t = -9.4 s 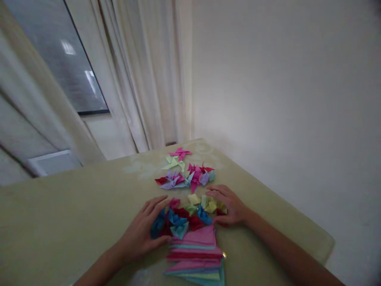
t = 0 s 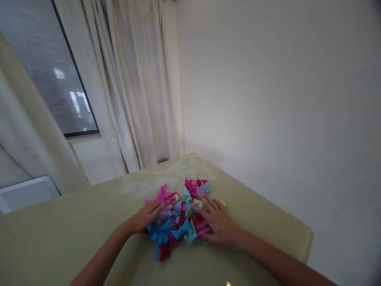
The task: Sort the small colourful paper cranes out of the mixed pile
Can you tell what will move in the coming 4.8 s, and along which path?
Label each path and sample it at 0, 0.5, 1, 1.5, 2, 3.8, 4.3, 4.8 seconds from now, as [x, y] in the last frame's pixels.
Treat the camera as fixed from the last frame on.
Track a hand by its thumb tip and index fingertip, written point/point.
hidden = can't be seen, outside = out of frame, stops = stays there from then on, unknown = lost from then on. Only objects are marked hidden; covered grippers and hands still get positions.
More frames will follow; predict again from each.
pile of colourful origami pieces: [180, 216] [177, 220] [179, 221] [174, 210] [168, 231] [170, 229] [176, 216] [177, 237]
left hand: [165, 205]/[167, 207] outside/[162, 235] [186, 242]/[191, 219] [151, 209]/[152, 207] [156, 267]/[159, 239] [123, 285]/[128, 251] [190, 267]/[201, 234] [99, 246]/[97, 226]
right hand: [199, 239]/[191, 206] [175, 197]/[174, 189] [174, 207]/[166, 192] [191, 234]/[186, 205] [164, 193]/[166, 181] [195, 191]/[193, 183] [172, 179]/[177, 168] [121, 239]/[117, 235]

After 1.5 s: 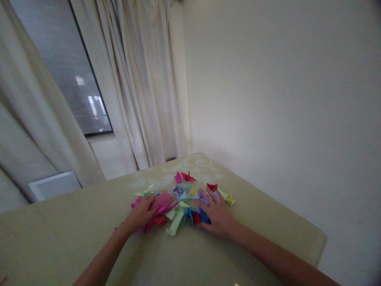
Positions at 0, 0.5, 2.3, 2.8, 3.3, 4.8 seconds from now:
pile of colourful origami pieces: [180, 205] [175, 224] [177, 221] [182, 211] [183, 230] [177, 241]
left hand: [159, 203]/[160, 201] [163, 255]/[167, 230] [135, 269]/[139, 239] [196, 259]/[206, 229] [115, 232]/[112, 215] outside/[201, 269]
right hand: [197, 229]/[192, 201] [171, 189]/[173, 178] [201, 188]/[199, 180] [179, 176]/[184, 165] [132, 227]/[130, 224] [153, 239]/[141, 223]

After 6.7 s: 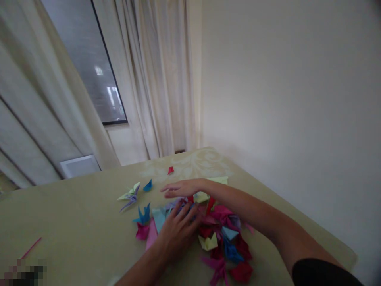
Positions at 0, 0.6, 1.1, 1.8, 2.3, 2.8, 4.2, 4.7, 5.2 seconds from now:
pile of colourful origami pieces: [199, 224] [188, 218] [175, 220] [180, 212] [161, 207] [159, 217] [161, 224] [171, 219] [172, 216]
left hand: [197, 233]/[204, 214] [150, 194]/[147, 187] outside/[155, 238] [177, 202]/[177, 184] [132, 208]/[136, 201] outside/[177, 238] [126, 270]/[133, 238] [200, 277]/[207, 235] [159, 190]/[154, 176]
right hand: [164, 197]/[160, 192] [213, 217]/[209, 188] [161, 205]/[161, 185] [216, 272]/[201, 220] [201, 214]/[191, 188] [149, 203]/[148, 190] [181, 242]/[172, 214] [158, 210]/[153, 192] outside/[180, 266]

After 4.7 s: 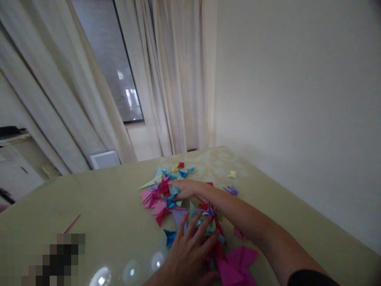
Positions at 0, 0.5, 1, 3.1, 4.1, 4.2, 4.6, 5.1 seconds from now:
pile of colourful origami pieces: [185, 213] [185, 210] [180, 222] [167, 233] [134, 218] stops
small light green paper crane: hidden hidden hidden [198, 202] [198, 202] [198, 202] [198, 202] [219, 180]
left hand: [212, 272]/[220, 233] [173, 185]/[168, 172] [171, 223]/[176, 212] [247, 277]/[250, 268] [174, 205]/[178, 203] [170, 194]/[174, 191] [165, 188]/[169, 184] [172, 200]/[176, 197]
right hand: [172, 203]/[167, 186] [212, 285]/[194, 257] [199, 197]/[196, 181] [167, 217]/[160, 189] [183, 192]/[183, 186] [189, 193]/[191, 187] [200, 202]/[199, 202] [223, 178]/[222, 180]

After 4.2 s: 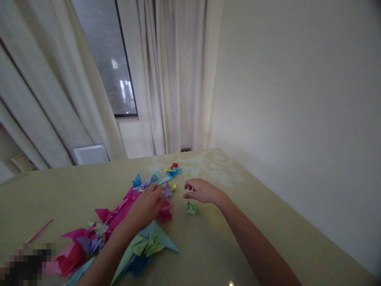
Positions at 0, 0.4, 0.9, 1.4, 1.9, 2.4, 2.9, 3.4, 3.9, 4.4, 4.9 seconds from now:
small light green paper crane: [191, 208] [191, 208] [214, 184] [215, 185] [215, 185] hidden hidden hidden hidden hidden hidden
small pink paper crane: hidden hidden [163, 199] [178, 191] [181, 196] [179, 181] [182, 183] [181, 182] [181, 182] [180, 186] [180, 187]
left hand: [162, 198]/[166, 195] [156, 190]/[161, 187] [164, 204]/[167, 201] [176, 191]/[179, 194] [175, 195]/[177, 200] [177, 181]/[177, 181] [179, 183]/[181, 180] [178, 182]/[179, 183] [180, 183]/[182, 182] [177, 185]/[180, 190] [173, 188]/[179, 191]
right hand: [183, 198]/[184, 191] [193, 207]/[192, 207] [218, 183]/[217, 184] [179, 193]/[178, 189] [181, 199]/[181, 199] [184, 184]/[181, 175] [184, 185]/[181, 176] [185, 179]/[182, 176] [185, 179]/[182, 175] [182, 186]/[176, 180] [179, 190]/[178, 184]

